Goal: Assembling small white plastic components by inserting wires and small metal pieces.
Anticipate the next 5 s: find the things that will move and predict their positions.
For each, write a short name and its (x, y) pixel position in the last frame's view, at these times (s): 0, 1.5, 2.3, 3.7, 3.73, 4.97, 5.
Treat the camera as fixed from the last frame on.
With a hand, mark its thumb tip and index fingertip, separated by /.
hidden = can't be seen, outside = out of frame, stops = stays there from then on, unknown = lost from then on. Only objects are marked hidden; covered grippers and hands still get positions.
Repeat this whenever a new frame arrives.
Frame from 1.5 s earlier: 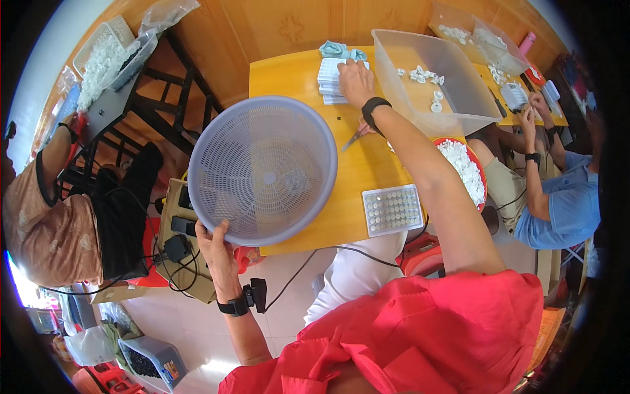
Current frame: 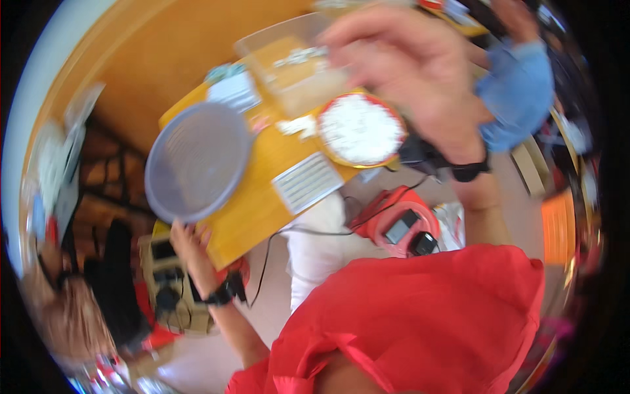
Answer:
purple plastic colander basket: (199, 162) (193, 165) (193, 165) (190, 165) (190, 165) (58, 205) (56, 206)
left hand: (178, 225)/(179, 220) (231, 241)/(200, 237) (256, 241)/(212, 226) (172, 198)/(179, 204) (176, 197)/(182, 199) (73, 238)/(69, 238) (73, 236)/(68, 236)
right hand: (351, 61)/(332, 45) (399, 142)/(390, 135) (427, 158)/(413, 26) (321, 249)/(308, 244) (320, 256)/(308, 252) (322, 287)/(316, 282) (322, 286)/(316, 281)

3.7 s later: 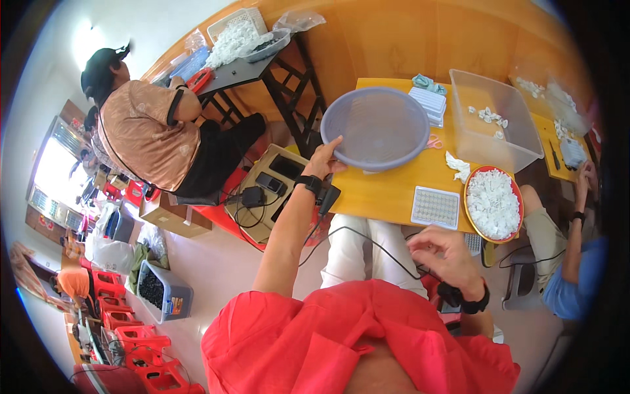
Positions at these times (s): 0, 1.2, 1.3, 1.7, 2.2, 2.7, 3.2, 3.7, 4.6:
purple plastic colander basket: (375, 128) (247, 64) (244, 63) (239, 58) (240, 61) (203, 66) (232, 67) (233, 67) (238, 62)
left hand: (340, 140)/(340, 146) (230, 95)/(225, 92) (232, 94)/(225, 90) (218, 81)/(221, 82) (218, 77)/(224, 80) (222, 89)/(226, 85) (217, 78)/(223, 81) (216, 76)/(224, 76) (216, 69)/(225, 65)
right hand: (416, 256)/(412, 245) (380, 287)/(379, 281) (380, 287)/(379, 281) (381, 287)/(381, 280) (383, 284)/(383, 278) (384, 283)/(385, 277) (388, 281)/(387, 276) stops

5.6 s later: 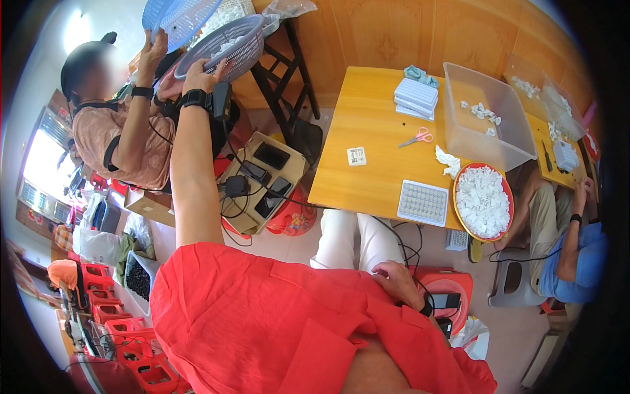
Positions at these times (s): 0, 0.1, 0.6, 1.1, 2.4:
purple plastic colander basket: (222, 50) (221, 50) (231, 52) (337, 107) (365, 134)
left hand: (203, 59)/(210, 56) (202, 61)/(210, 58) (210, 83)/(208, 77) (280, 137)/(291, 136) (158, 289)/(193, 184)
right hand: (373, 277)/(375, 272) (373, 276)/(375, 272) (372, 279)/(373, 275) (374, 281)/(375, 279) (477, 304)/(535, 250)

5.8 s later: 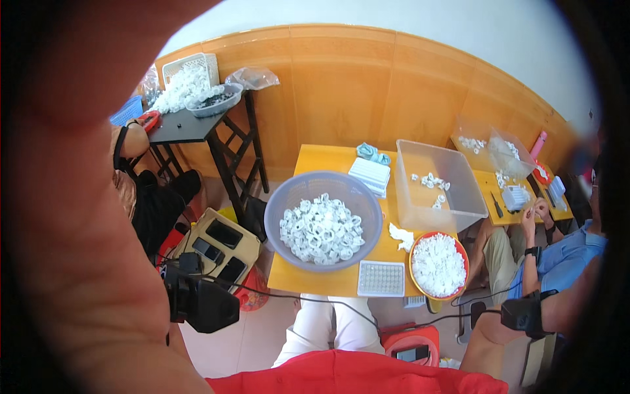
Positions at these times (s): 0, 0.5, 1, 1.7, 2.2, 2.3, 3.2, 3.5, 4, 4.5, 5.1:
round white plastic housing: hidden hidden hidden hidden hidden hidden hidden (355, 215) (350, 283) (341, 290) (351, 322)
left hand: (98, 192)/(80, 80) (88, 251)/(81, 202) (115, 322)/(103, 282) (293, 259)/(286, 251) (295, 258)/(296, 250) (295, 257)/(297, 250) (298, 249)/(302, 242) (295, 256)/(299, 253) (336, 284)/(342, 272) (342, 294)/(343, 282) (343, 315)/(351, 312)

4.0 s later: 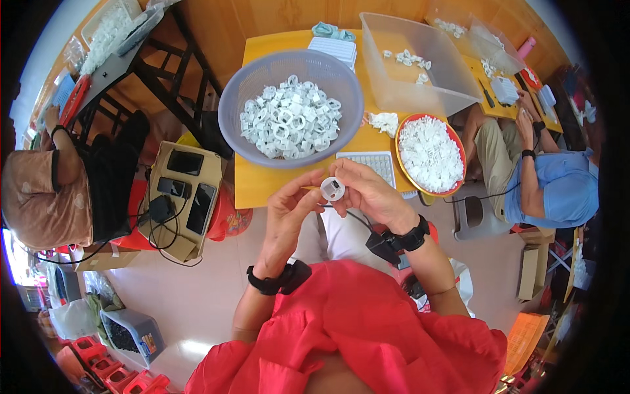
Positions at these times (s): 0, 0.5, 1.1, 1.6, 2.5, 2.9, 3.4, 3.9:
round white plastic housing: (333, 188) (323, 197) (342, 236) (338, 221) (343, 216) (346, 218) stops
small silver button cell: hidden hidden hidden (386, 187) (356, 215) (348, 219) hidden hidden
left hand: (316, 192)/(321, 174) (325, 202)/(324, 186) (331, 228)/(340, 221) (327, 214)/(339, 211) (329, 211)/(342, 205) (337, 217)/(345, 209) (340, 216)/(348, 210) (340, 219)/(348, 213)
right hand: (341, 168)/(333, 179) (330, 203)/(331, 193) (347, 230)/(340, 224) (390, 190)/(393, 188) (362, 219)/(364, 211) (355, 223)/(354, 217) stops

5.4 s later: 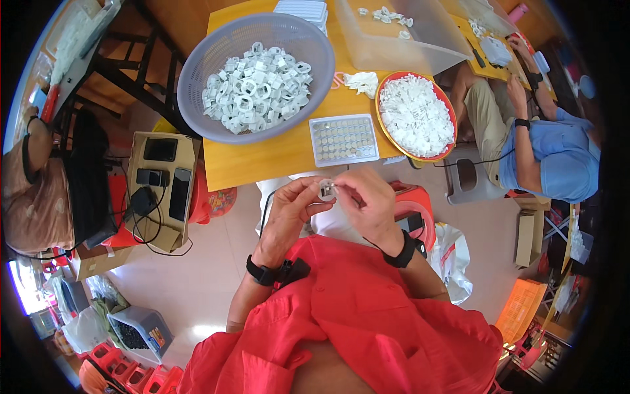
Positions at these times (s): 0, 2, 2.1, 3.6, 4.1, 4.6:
round white plastic housing: (326, 190) (331, 195) (331, 195) (332, 195) (324, 194) (297, 188)
left hand: (313, 185)/(325, 180) (324, 194)/(334, 187) (324, 193)/(334, 186) (321, 191)/(334, 186) (317, 191)/(328, 185) (282, 186)/(295, 179)
right hand: (344, 188)/(341, 180) (337, 195)/(341, 188) (337, 195)/(340, 188) (338, 190)/(342, 184) (327, 192)/(334, 182) (419, 145)/(420, 139)

